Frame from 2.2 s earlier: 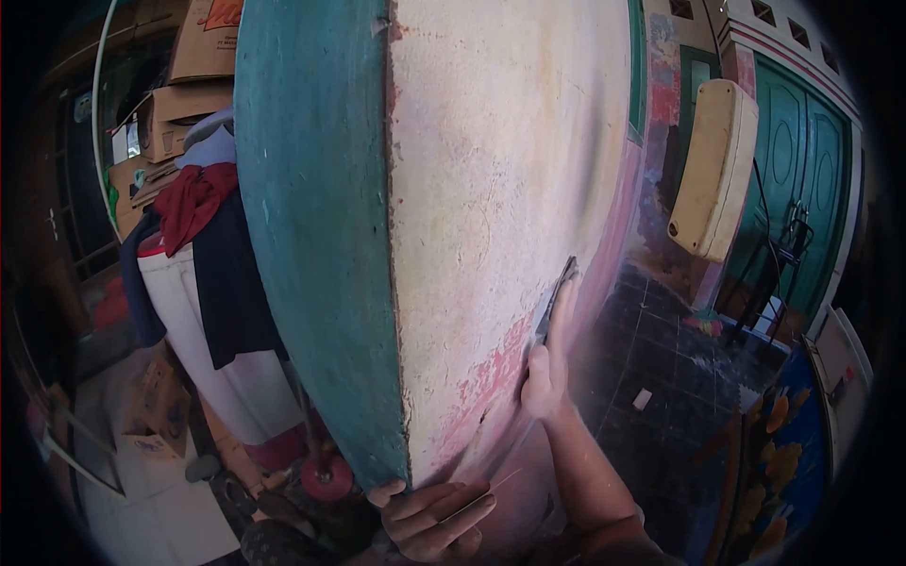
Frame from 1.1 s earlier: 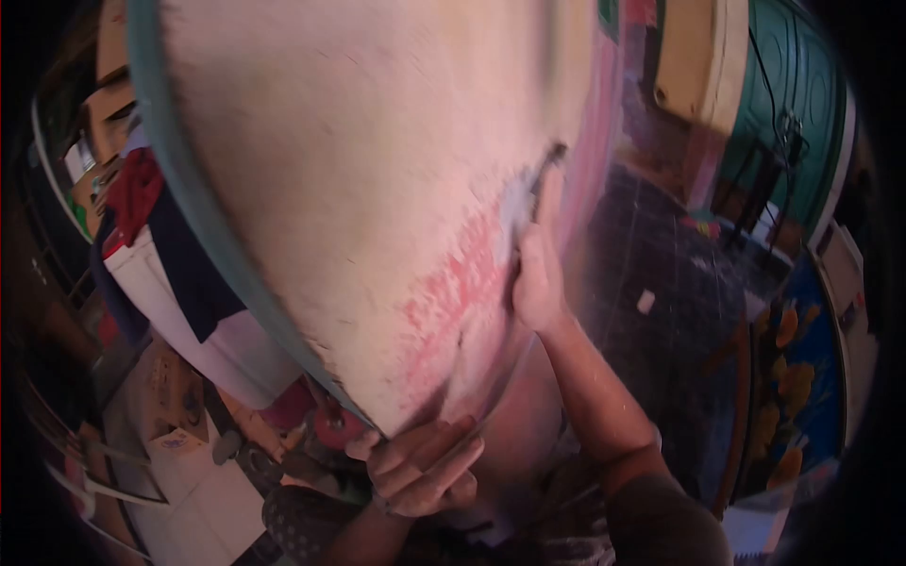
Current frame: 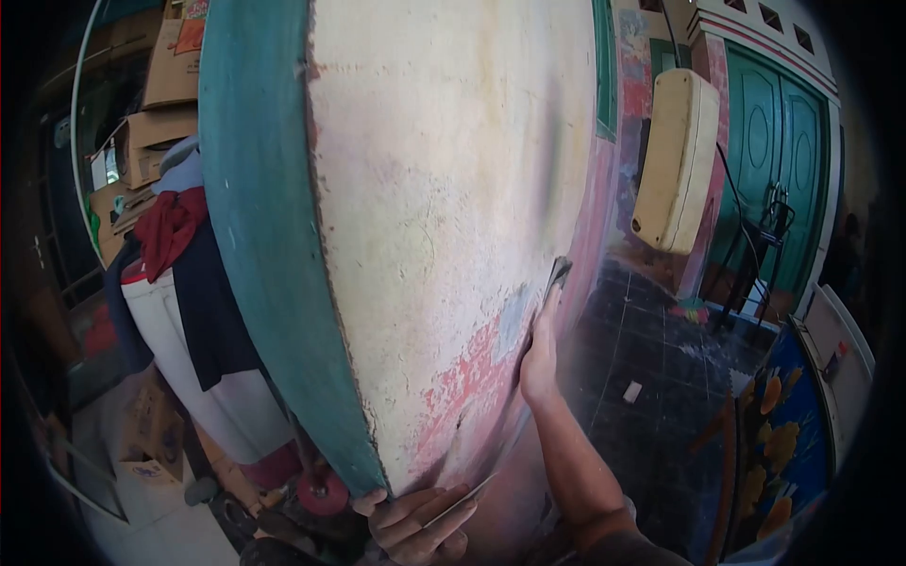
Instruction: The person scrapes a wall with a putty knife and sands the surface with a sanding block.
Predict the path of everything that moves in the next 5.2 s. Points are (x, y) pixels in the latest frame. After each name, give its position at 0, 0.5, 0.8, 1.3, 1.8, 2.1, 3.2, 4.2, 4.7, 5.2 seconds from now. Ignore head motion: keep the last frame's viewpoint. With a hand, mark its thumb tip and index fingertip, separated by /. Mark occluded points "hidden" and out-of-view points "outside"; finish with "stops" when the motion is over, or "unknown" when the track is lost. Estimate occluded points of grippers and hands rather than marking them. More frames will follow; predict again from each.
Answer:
dark gray folded sandpaper: (556, 279) (574, 292) (608, 328) (529, 331) (504, 327) (549, 307) (542, 298) (547, 285) (534, 294) (553, 291)
right hand: (527, 316)/(551, 279) (568, 316)/(584, 285) (631, 319)/(626, 292) (525, 348)/(541, 308) (489, 367)/(519, 310) (521, 331)/(545, 297) (526, 330)/(547, 289) (528, 321)/(550, 285) (515, 336)/(544, 286) (544, 317)/(554, 289)

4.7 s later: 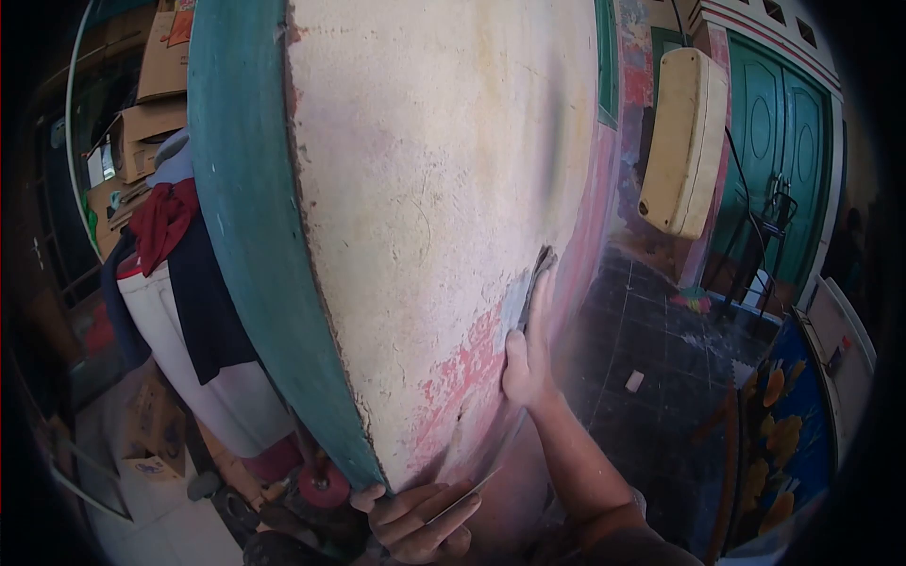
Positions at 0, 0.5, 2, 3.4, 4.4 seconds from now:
dark gray folded sandpaper: (537, 280) (556, 277) (553, 285) (548, 291) (527, 295)
right hand: (518, 324)/(547, 272) (547, 304)/(557, 276) (542, 304)/(555, 271) (526, 320)/(555, 279) (517, 331)/(548, 278)

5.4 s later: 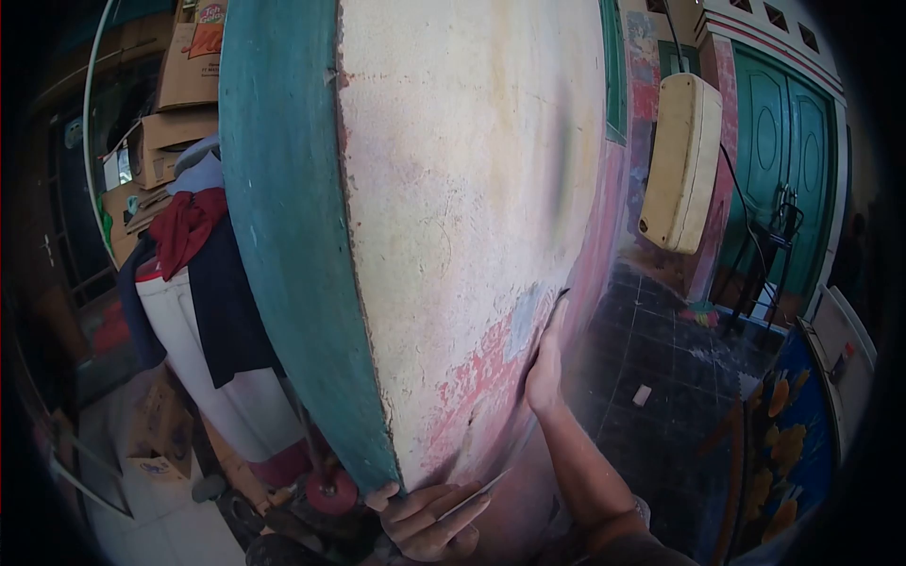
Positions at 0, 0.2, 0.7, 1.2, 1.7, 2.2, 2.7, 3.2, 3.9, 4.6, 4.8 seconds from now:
dark gray folded sandpaper: (556, 304) (527, 312) (557, 297) (560, 294) (565, 291) (556, 303) (572, 317) (548, 298) (543, 296) (555, 301) (543, 290)
thin metal putty knife: (474, 497) (475, 496) (474, 495) (473, 498) (472, 497) (472, 496) (472, 496) (473, 495) (476, 496) (469, 468) (466, 461)
left hand: (467, 518)/(478, 500) (468, 522)/(485, 494) (464, 518)/(478, 500) (463, 518)/(472, 498) (467, 516)/(477, 499) (460, 518)/(476, 499) (456, 519)/(472, 498) (464, 522)/(472, 498) (459, 515)/(472, 499) (470, 510)/(456, 478) (463, 497)/(452, 469)
right hand: (532, 343)/(564, 295) (505, 361)/(541, 297) (533, 332)/(561, 285) (541, 326)/(565, 285) (551, 316)/(570, 287) (586, 304)/(574, 286) (587, 315)/(609, 290) (559, 318)/(558, 283) (557, 330)/(552, 286) (558, 329)/(558, 289) (550, 330)/(545, 287)

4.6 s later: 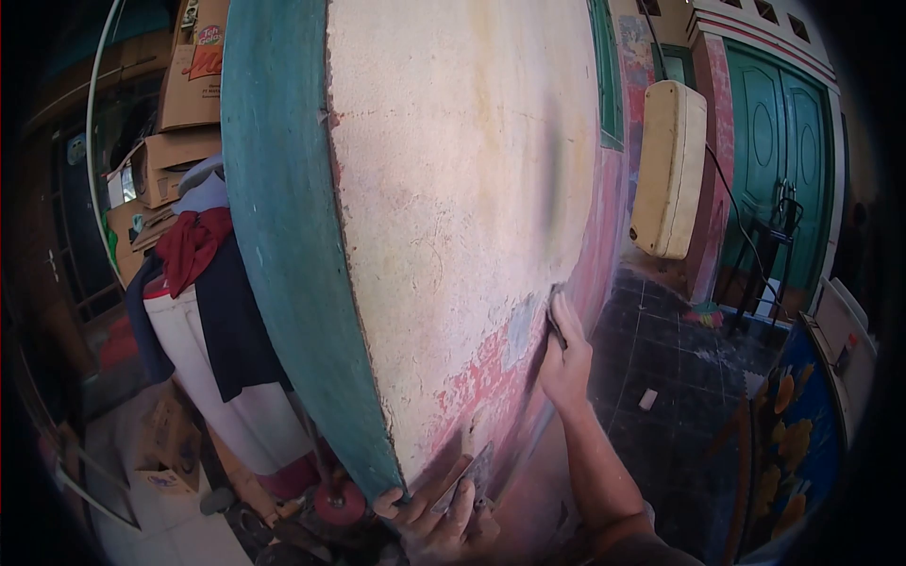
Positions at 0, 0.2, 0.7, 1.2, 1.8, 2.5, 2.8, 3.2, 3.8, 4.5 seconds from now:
dark gray folded sandpaper: (553, 310) (540, 300) (558, 309) (556, 310) (546, 304) (518, 319) (549, 306) (548, 301) (558, 307) (548, 300)
thin metal putty knife: (471, 474) (469, 468) (465, 468) (467, 468) (468, 474) (467, 473) (466, 477) (464, 483) (466, 486) (463, 492)
left hand: (473, 515)/(459, 484) (467, 503)/(456, 476) (459, 494)/(456, 471) (466, 500)/(460, 476) (467, 497)/(465, 476) (468, 496)/(464, 480) (464, 501)/(460, 484) (463, 504)/(477, 486) (466, 501)/(477, 483) (472, 500)/(467, 478)
right hand: (557, 337)/(555, 298) (548, 339)/(541, 298) (559, 333)/(557, 298) (558, 334)/(556, 299) (553, 338)/(548, 302) (536, 358)/(520, 322) (554, 339)/(549, 303) (547, 338)/(547, 297) (557, 337)/(557, 302) (550, 347)/(553, 299)

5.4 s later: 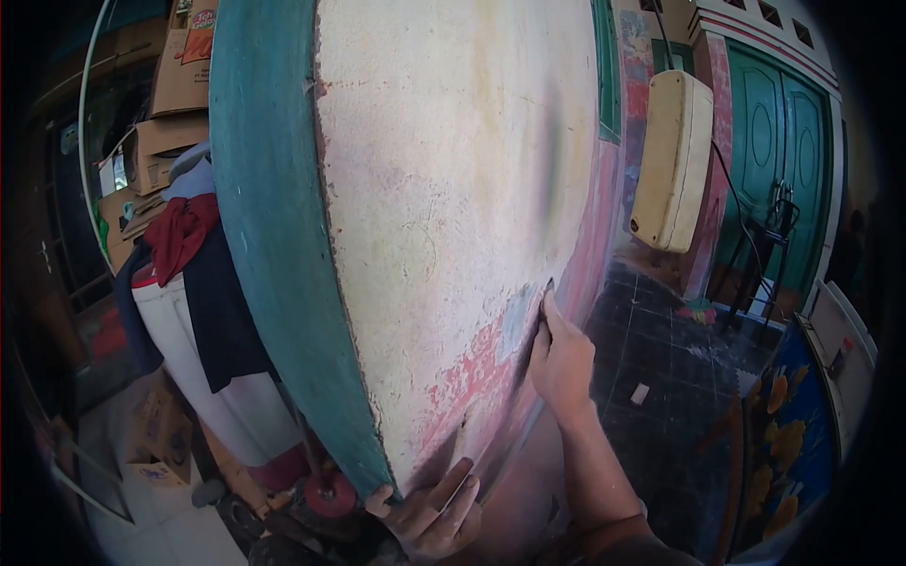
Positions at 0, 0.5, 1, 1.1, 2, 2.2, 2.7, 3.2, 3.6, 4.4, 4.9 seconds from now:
dark gray folded sandpaper: (546, 296) (548, 309) (545, 316) (555, 321) (550, 293) (546, 301) (549, 300) (552, 309) (551, 312) (550, 299) (554, 304)
right hand: (546, 330)/(552, 295) (548, 332)/(552, 299) (552, 341)/(551, 307) (566, 336)/(567, 303) (547, 333)/(554, 293) (543, 344)/(547, 304) (550, 334)/(554, 298) (553, 340)/(555, 308) (553, 341)/(554, 309) (555, 332)/(555, 297) (555, 331)/(559, 297)

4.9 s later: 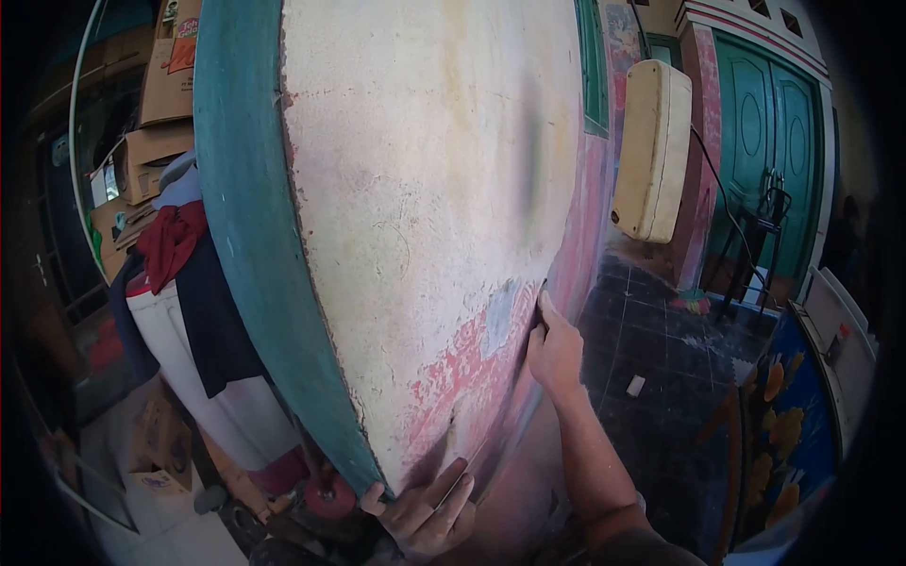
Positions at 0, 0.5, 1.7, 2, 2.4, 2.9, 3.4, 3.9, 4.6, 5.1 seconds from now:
left hand: (465, 505)/(460, 479) (454, 502)/(463, 472) (454, 488)/(470, 473) (453, 490)/(468, 473) (452, 492)/(467, 474) (459, 491)/(465, 467) stops
right hand: (543, 326)/(546, 292) (537, 329)/(545, 294) (532, 318)/(534, 279) (543, 306)/(543, 272) (537, 318)/(538, 279) (539, 315)/(537, 276) (545, 313)/(547, 278) (547, 315)/(549, 284) (544, 325)/(544, 291) (532, 331)/(530, 291)

